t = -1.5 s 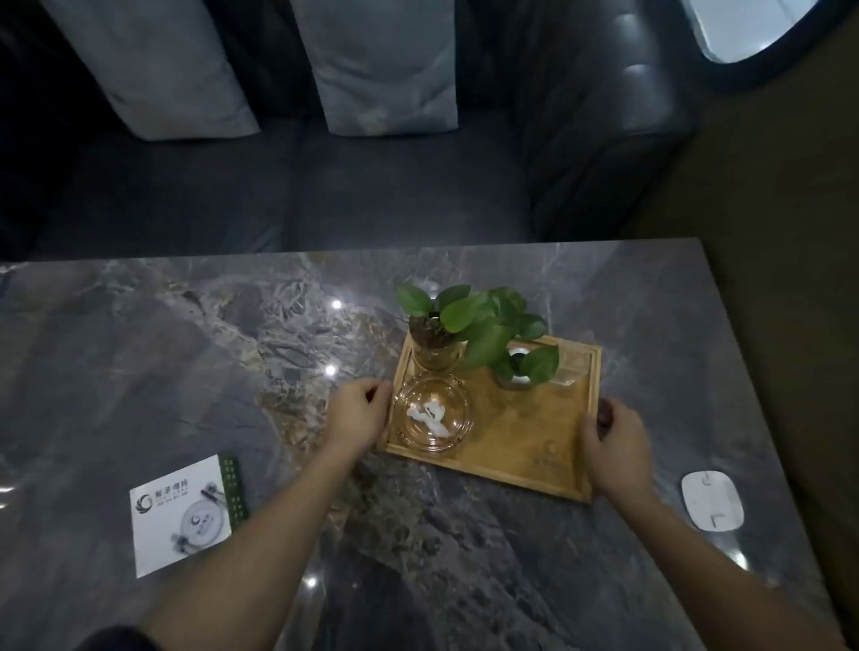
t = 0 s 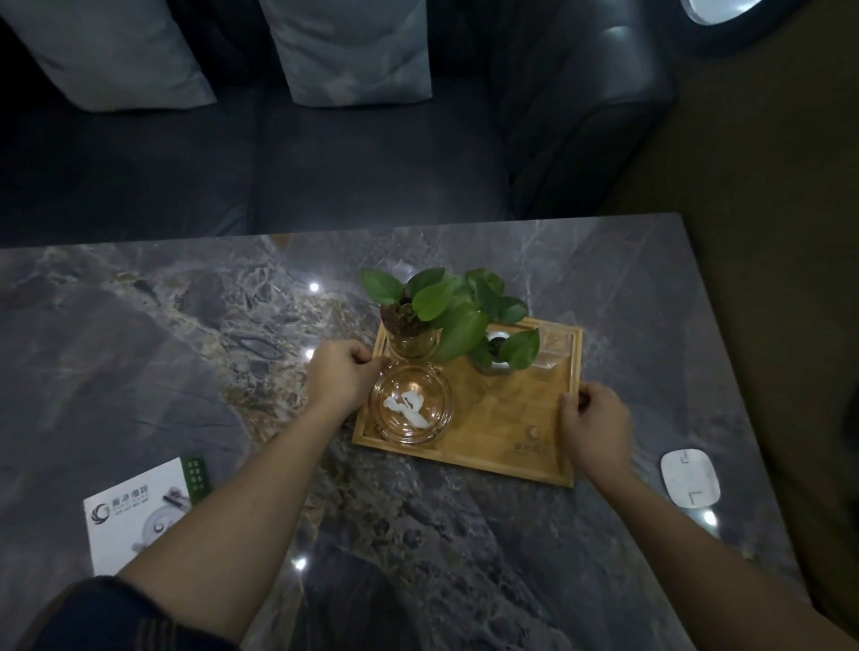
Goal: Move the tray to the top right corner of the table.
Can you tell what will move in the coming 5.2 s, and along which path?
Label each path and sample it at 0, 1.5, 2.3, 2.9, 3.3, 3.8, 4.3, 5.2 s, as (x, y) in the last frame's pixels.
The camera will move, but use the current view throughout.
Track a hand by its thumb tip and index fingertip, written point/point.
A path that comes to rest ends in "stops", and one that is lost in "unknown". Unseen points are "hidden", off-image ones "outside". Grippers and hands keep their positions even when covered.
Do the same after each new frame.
wooden tray with plants and glass ashtray: (472, 396) (530, 413) (577, 430) (618, 459) (657, 484) (683, 505) (700, 507) (716, 509)
left hand: (389, 361)/(377, 373) (435, 373)/(423, 388) (478, 377)/(465, 387) (519, 381)/(503, 388) (556, 384)/(543, 387) (596, 389)/(589, 390) (625, 386)/(609, 381) (559, 407)/(572, 404)
right hand: (568, 390)/(569, 395) (623, 418)/(621, 418) (669, 446)/(667, 448) (707, 491)/(703, 491) (730, 532)/(727, 531) (731, 573)/(733, 580) (730, 584)/(738, 596) (758, 577)/(783, 571)

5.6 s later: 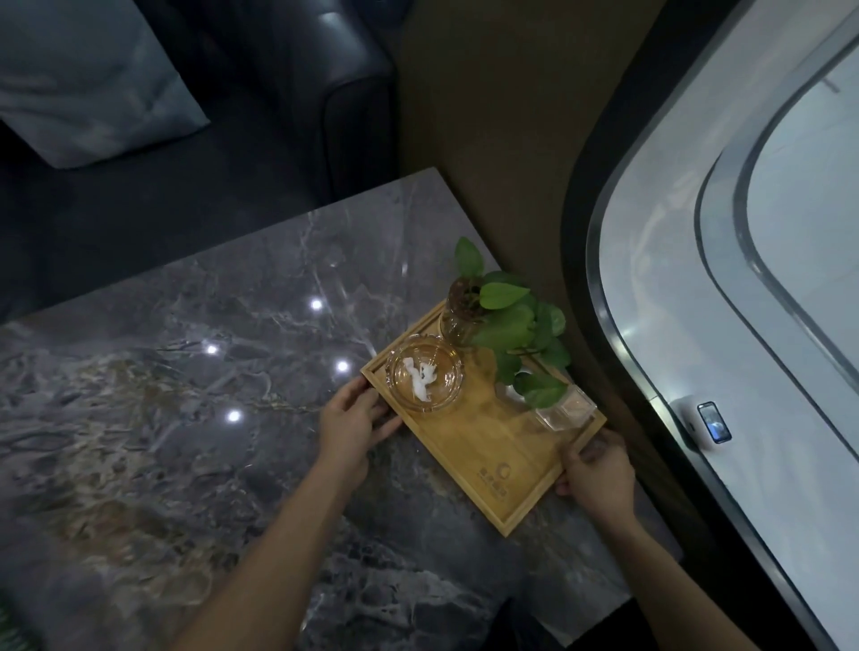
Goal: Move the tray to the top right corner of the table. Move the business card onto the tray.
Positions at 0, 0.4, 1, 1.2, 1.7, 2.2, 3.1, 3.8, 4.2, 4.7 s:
wooden tray with plants and glass ashtray: (483, 408) (483, 402) (484, 368) (484, 362) (485, 353) (485, 352) (494, 325) stops
left hand: (376, 388)/(376, 375) (384, 369)/(383, 351) (395, 331)/(397, 307) (399, 327)/(402, 304) (401, 319)/(402, 303) (404, 328)/(410, 310) (344, 483)/(345, 464) outside outside outside
right hand: (567, 442)/(570, 455) (565, 442)/(559, 467) (555, 422)/(562, 427) (552, 415)/(558, 423) (549, 407)/(564, 407) (548, 408)/(560, 415) (431, 494)/(436, 490) (190, 649)/(182, 607) outside/(78, 647) outside/(16, 611)

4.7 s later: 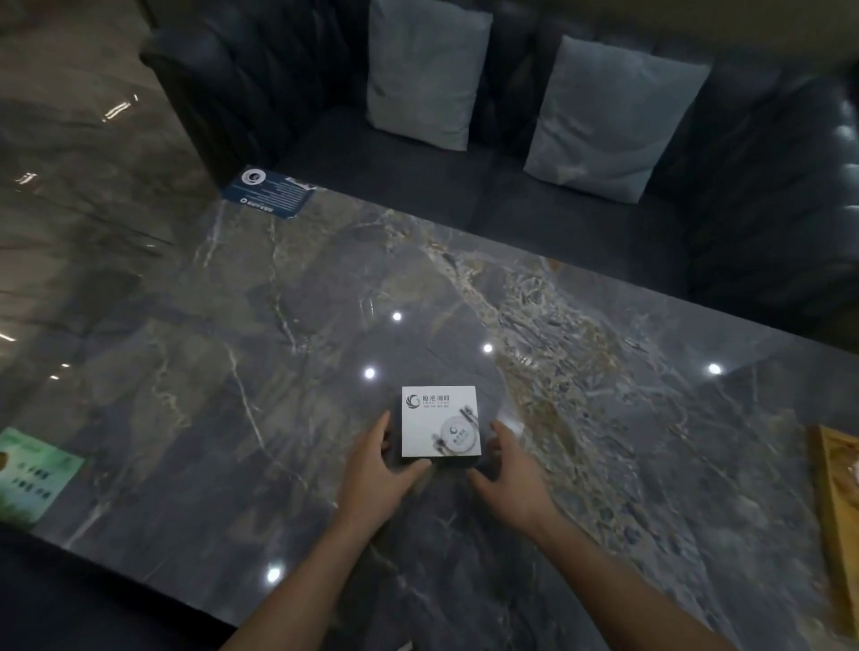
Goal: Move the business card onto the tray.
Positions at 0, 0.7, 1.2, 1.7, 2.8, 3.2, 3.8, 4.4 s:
white and green business card box: (440, 421) (440, 421) (445, 420) (472, 420) (639, 496) (738, 535) outside outside
left hand: (429, 466)/(390, 412) (432, 459)/(412, 413) (435, 458)/(418, 412) (450, 453)/(435, 414) (597, 487)/(583, 457) (696, 519)/(672, 496) (841, 571)/(819, 547) outside
right hand: (468, 472)/(492, 421) (463, 456)/(459, 438) (467, 452)/(461, 433) (491, 468)/(502, 446) (691, 528)/(685, 516) (790, 574)/(788, 569) outside outside

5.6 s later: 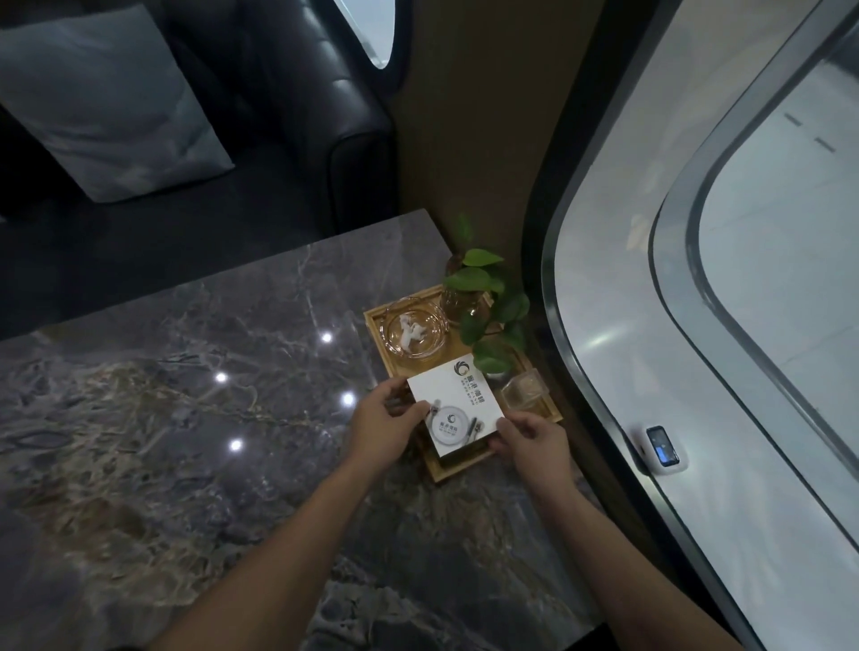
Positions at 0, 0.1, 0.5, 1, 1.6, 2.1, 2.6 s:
left hand: (427, 404)/(411, 378) (427, 404)/(414, 379) (423, 405)/(410, 383) (421, 407)/(410, 384) (425, 414)/(412, 400) (386, 438)/(386, 443) (218, 484)/(206, 515)
right hand: (502, 422)/(498, 415) (503, 420)/(500, 413) (498, 422)/(492, 419) (496, 419)/(494, 419) (500, 429)/(495, 420) (472, 436)/(475, 440) (293, 464)/(305, 478)

